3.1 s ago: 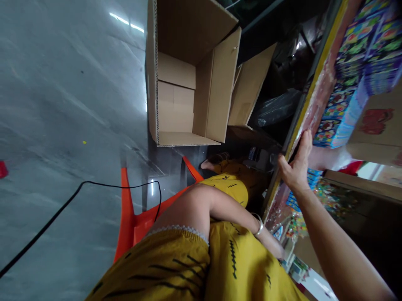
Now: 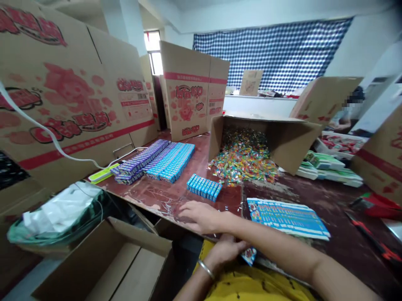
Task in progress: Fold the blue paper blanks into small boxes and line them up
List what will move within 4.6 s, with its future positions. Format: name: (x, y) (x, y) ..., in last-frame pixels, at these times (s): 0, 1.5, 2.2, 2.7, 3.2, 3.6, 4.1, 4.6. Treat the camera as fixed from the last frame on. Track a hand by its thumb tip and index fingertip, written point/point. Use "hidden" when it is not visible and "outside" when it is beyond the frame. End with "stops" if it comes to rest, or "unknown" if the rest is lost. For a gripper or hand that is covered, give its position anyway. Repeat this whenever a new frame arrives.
small blue paper box: hidden (264, 225) (251, 218) (251, 215) (253, 224) (252, 224) (248, 220) (225, 193)
right hand: (186, 227)/(179, 220) (276, 228)/(269, 213) (255, 209)/(252, 212) (254, 207)/(252, 206) (252, 210)/(253, 211) (251, 209)/(253, 212) (248, 213)/(246, 210) (230, 192)/(229, 190)

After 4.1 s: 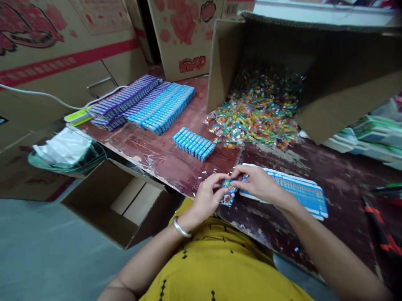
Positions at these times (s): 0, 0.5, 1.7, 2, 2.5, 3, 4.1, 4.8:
small blue paper box: (228, 192) (213, 155) (187, 145) stops
small blue paper box: hidden hidden hidden hidden (247, 174) (250, 174) (232, 178) (234, 183)
short row of blue boxes: (194, 143) (194, 143) (172, 138) stops
left hand: (228, 189)/(229, 178) (194, 158)/(189, 150) (162, 133)/(157, 129) (168, 139)/(161, 131) (248, 196)/(249, 184) (255, 189)/(248, 164) (235, 174)/(235, 173) (234, 183)/(236, 171)
right hand: (231, 185)/(230, 181) (219, 155)/(219, 152) (188, 150)/(187, 140) (196, 151)/(194, 135) (249, 159)/(246, 162) (255, 158)/(257, 164) (238, 177)/(242, 183) (239, 173)/(240, 176)

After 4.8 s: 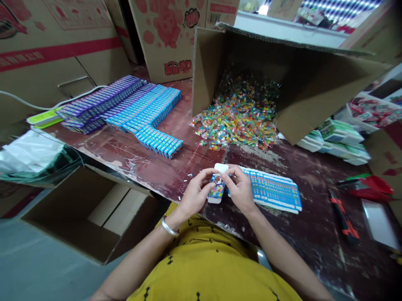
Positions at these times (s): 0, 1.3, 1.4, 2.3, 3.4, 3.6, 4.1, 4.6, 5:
small blue paper box: (217, 185) (214, 184) (216, 180) (209, 165) (212, 176) (212, 178) (210, 180) (206, 174) (180, 147)
left hand: (218, 185)/(219, 173) (213, 179)/(209, 171) (212, 177)/(204, 173) (209, 175)/(208, 167) (214, 176)/(204, 163) (214, 179)/(203, 166) (211, 179)/(208, 164) (206, 174)/(199, 161) (182, 151)/(181, 147)
right hand: (223, 174)/(224, 177) (222, 163)/(220, 162) (226, 150)/(224, 147) (219, 147)/(217, 147) (214, 163)/(218, 157) (211, 164)/(214, 164) (211, 166)/(213, 167) (202, 187)/(202, 161) (226, 162)/(228, 144)

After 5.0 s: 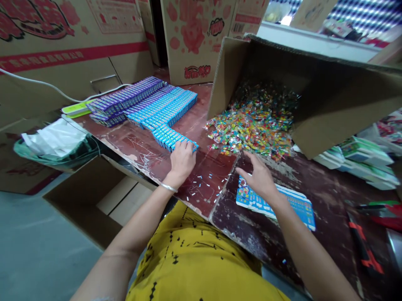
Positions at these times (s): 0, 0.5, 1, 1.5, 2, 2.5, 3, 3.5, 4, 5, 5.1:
small blue paper box: hidden (244, 189) (246, 191) (246, 192) (248, 191) (237, 182) (230, 181) (230, 182) (229, 193) (224, 194) (225, 193)
left hand: (196, 152)/(195, 148) (232, 189)/(225, 174) (239, 201)/(237, 185) (237, 200)/(234, 186) (248, 204)/(238, 182) (240, 192)/(245, 178) (232, 185)/(236, 187) (229, 184)/(224, 165) (230, 190)/(226, 177) (226, 187)/(222, 178) (226, 188)/(219, 181)
right hand: (238, 168)/(243, 151) (246, 172)/(243, 170) (249, 181)/(249, 174) (241, 188)/(243, 175) (251, 174)/(254, 176) (240, 195)/(238, 173) (242, 186)/(242, 178) (236, 181)/(238, 169) (237, 179)/(240, 178) (227, 185)/(226, 180) (227, 176)/(225, 173)

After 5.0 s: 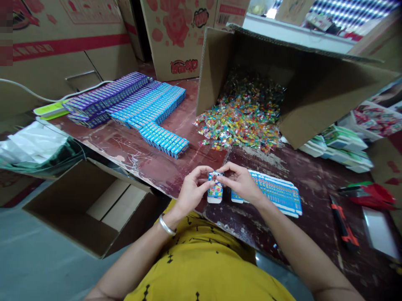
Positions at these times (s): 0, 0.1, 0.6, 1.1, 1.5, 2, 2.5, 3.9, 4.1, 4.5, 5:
small blue paper box: (215, 188) (216, 187) (206, 169) (210, 171) (211, 168) (214, 178) (213, 178) (185, 150) stops
small blue paper box: hidden hidden hidden hidden hidden hidden hidden (231, 184) (231, 184) (243, 182) (228, 172)
left hand: (216, 181)/(213, 172) (216, 183)/(209, 176) (204, 177)/(201, 173) (211, 179)/(211, 172) (212, 177)/(206, 159) (216, 181)/(208, 167) (214, 182)/(206, 163) (213, 192)/(214, 188) (237, 217)/(241, 201) (242, 214)/(242, 196) (228, 181)/(228, 165)
right hand: (217, 179)/(216, 174) (217, 170)/(215, 168) (214, 148)/(213, 145) (218, 155)/(218, 153) (217, 165)/(214, 160) (216, 167)/(218, 165) (212, 165)/(216, 165) (201, 153)/(204, 138) (233, 158)/(230, 159) (238, 166)/(238, 167) (234, 172)/(226, 163)

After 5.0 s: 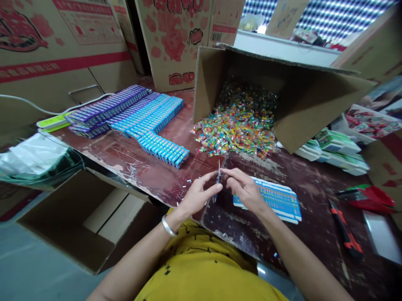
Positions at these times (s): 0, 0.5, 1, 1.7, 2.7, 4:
small blue paper box: (218, 180) (216, 190) (212, 184) (214, 197) (201, 196) (202, 194)
left hand: (223, 188)/(224, 172) (217, 200)/(225, 187) (213, 185)/(214, 183) (210, 191)/(209, 175) (202, 192)/(201, 178) (201, 198)/(198, 187)
right hand: (229, 178)/(222, 170) (222, 199)/(219, 195) (216, 178)/(220, 168) (215, 181)/(214, 178) (205, 185)/(208, 184) (207, 154)/(202, 150)

